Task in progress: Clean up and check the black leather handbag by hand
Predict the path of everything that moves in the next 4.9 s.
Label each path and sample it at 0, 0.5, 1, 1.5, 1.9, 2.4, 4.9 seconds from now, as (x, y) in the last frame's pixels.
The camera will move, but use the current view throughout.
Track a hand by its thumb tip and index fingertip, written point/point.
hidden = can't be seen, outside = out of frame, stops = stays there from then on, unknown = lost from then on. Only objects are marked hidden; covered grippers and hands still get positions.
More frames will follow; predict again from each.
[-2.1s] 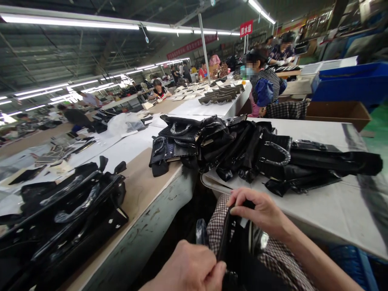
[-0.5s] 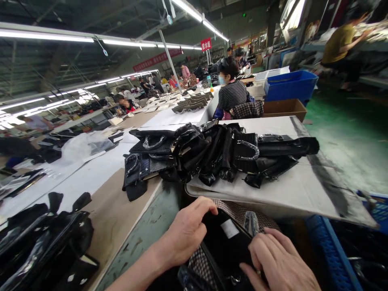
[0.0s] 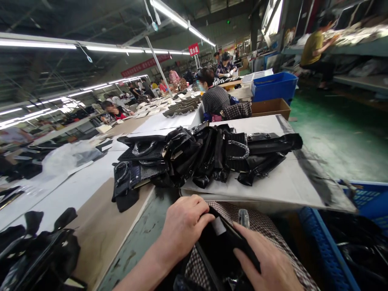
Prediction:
houndstooth handbag with black lining: (226, 251) (225, 243) (229, 244) (223, 248) (229, 252) (231, 245) (221, 232)
left hand: (211, 214)/(207, 218) (209, 208)/(208, 217) (210, 210)/(209, 221) (199, 218)/(214, 215) (218, 231)/(224, 225) (221, 214)/(222, 221) (206, 224)/(209, 228)
right hand: (242, 248)/(234, 222) (243, 231)/(235, 219) (245, 231)/(241, 228) (241, 232)/(234, 234) (241, 228)/(236, 230) (240, 225)/(241, 230) (224, 228)/(211, 216)

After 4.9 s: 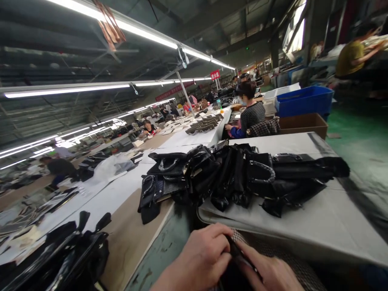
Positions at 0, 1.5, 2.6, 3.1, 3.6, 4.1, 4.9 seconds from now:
houndstooth handbag with black lining: (242, 267) outside (238, 290) outside outside outside outside
left hand: (226, 253)/(228, 258) (232, 241)/(228, 247) (218, 261)/(221, 259) (213, 262)/(215, 259) (211, 267)/(210, 261) (212, 264)/(223, 264) (213, 263)/(214, 266)
right hand: (246, 263)/(231, 244) (249, 264)/(235, 251) (238, 245)/(232, 245) (231, 255)/(222, 247) (220, 257)/(219, 262) (223, 254)/(222, 256) (222, 249)/(222, 254)

